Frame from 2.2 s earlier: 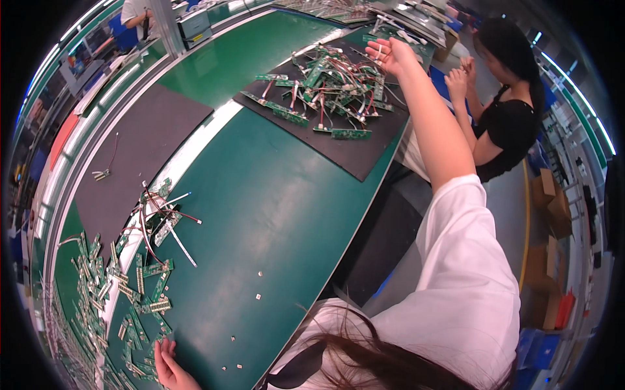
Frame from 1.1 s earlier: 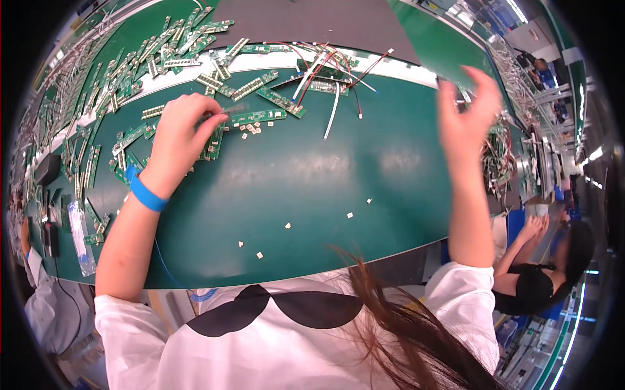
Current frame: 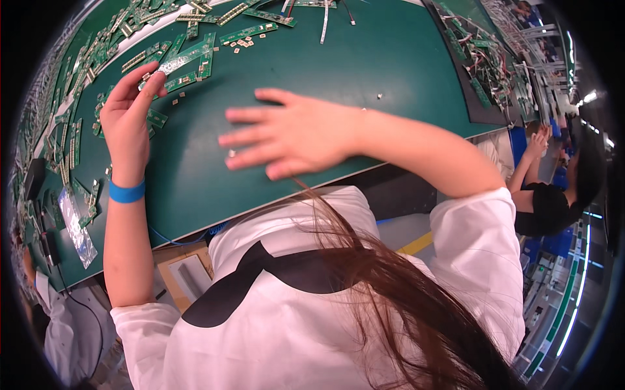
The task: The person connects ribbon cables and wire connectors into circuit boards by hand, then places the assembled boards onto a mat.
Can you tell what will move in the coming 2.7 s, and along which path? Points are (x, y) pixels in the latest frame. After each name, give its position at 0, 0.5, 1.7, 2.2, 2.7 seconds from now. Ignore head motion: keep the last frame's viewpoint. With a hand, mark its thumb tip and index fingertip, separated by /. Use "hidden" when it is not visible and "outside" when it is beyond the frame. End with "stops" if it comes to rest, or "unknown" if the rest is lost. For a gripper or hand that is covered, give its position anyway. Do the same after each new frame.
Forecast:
green circuit board with white sockets: (184, 58) (172, 87) (180, 86) (201, 83) (206, 74)
left hand: (156, 82)/(156, 64) (156, 91)/(152, 75) (179, 91)/(176, 80) (191, 91)/(188, 80) (188, 90)/(187, 80)
right hand: (271, 171)/(237, 164) (355, 126)/(390, 85) unknown

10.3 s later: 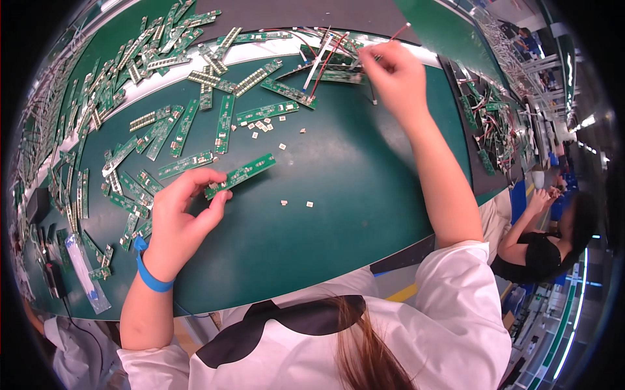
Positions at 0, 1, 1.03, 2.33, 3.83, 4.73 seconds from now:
green circuit board with white sockets: (240, 175) (254, 197) (253, 198) (259, 204) (263, 200) (248, 195)
green circuit board with ribbon cable and red-black wire: (342, 76) (287, 215) (287, 216) hidden (290, 222) (276, 227)
left hand: (221, 196)/(219, 177) (238, 213)/(241, 192) (238, 212)/(239, 190) (246, 220)/(252, 193) (244, 219)/(248, 191) (232, 213)/(228, 175)
right hand: (365, 57)/(363, 53) (293, 193)/(288, 187) (296, 194)/(291, 188) unknown

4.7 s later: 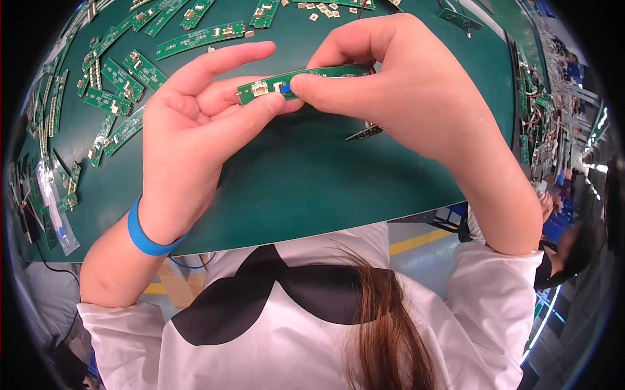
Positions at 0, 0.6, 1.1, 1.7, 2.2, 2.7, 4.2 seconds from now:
green circuit board with white sockets: (301, 82) (304, 82) (288, 88) (303, 80) (284, 48) (273, 49) (296, 107)
green circuit board with ribbon cable and red-black wire: (365, 133) (367, 134) (348, 140) (371, 141) (397, 104) (451, 83) (391, 153)
left hand: (268, 104)/(271, 51) (269, 108)/(276, 65) (258, 103)/(262, 70) (266, 126)/(276, 47) (241, 80)/(249, 28) (235, 61)/(242, 35) (426, 96)/(416, 104)
right hand: (304, 88)/(318, 93) (301, 87)/(310, 92) (287, 99)/(308, 103) (308, 91)/(313, 98) (400, 44)/(385, 39) (493, 80)/(494, 71) (429, 122)/(441, 79)

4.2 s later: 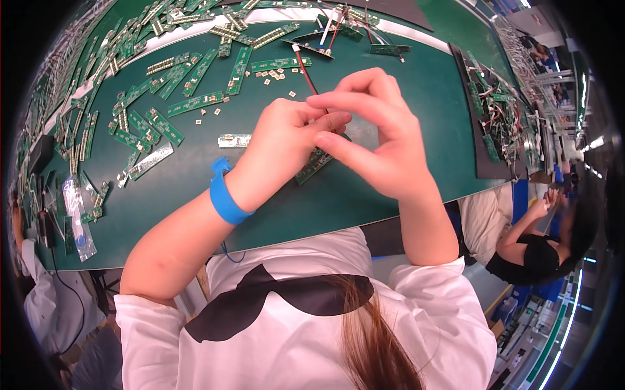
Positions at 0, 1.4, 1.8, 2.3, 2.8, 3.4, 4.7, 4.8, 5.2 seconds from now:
green circuit board with white sockets: (242, 140) (240, 145) (242, 135) (239, 130) (239, 128) (237, 128) (242, 126) stops
green circuit board with ribbon cable and red-black wire: (316, 164) (321, 103) (325, 105) (303, 95) (322, 118) (320, 116) (326, 127) hidden hidden
left hand: (340, 119)/(341, 128) (238, 158)/(240, 142) (236, 150)/(236, 123) (233, 146)/(240, 123) (227, 139)/(235, 123) stops
right hand: (327, 134)/(325, 104) (261, 140)/(263, 137) (264, 138)/(269, 138) (264, 136)/(263, 131) (256, 133)/(261, 129) (253, 132)/(260, 130) (245, 130)/(256, 120) (246, 130)/(254, 118) (252, 134)/(258, 129)

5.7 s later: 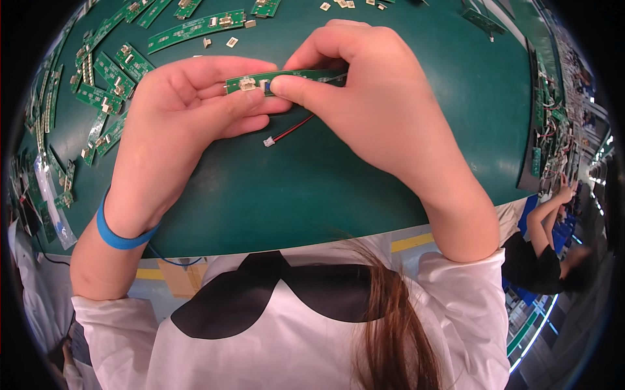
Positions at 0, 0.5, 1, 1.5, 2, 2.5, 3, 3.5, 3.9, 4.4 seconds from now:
green circuit board with white sockets: (287, 80) (291, 92) (289, 92) (288, 94) (284, 88) (270, 79) (254, 99) (238, 75) (241, 76) (222, 98)
green circuit board with ribbon cable and red-black wire: hidden hidden hidden hidden hidden hidden hidden (337, 57) (280, 73) (326, 119)
left hand: (254, 93)/(273, 68) (257, 98)/(279, 76) (254, 98)/(275, 76) (254, 100)/(274, 79) (257, 97)/(274, 71) (260, 91)/(275, 52) (236, 129)/(247, 67) (232, 102)/(241, 31) (246, 97)/(255, 16) (227, 135)/(220, 13)
right hand: (291, 86)/(299, 80) (300, 93)/(306, 89) (302, 92)/(303, 88) (291, 96)/(301, 88) (287, 93)/(304, 84) (287, 83)/(298, 90) (355, 92)/(333, 73) (377, 18)/(380, 15) outside outside/(306, 20)

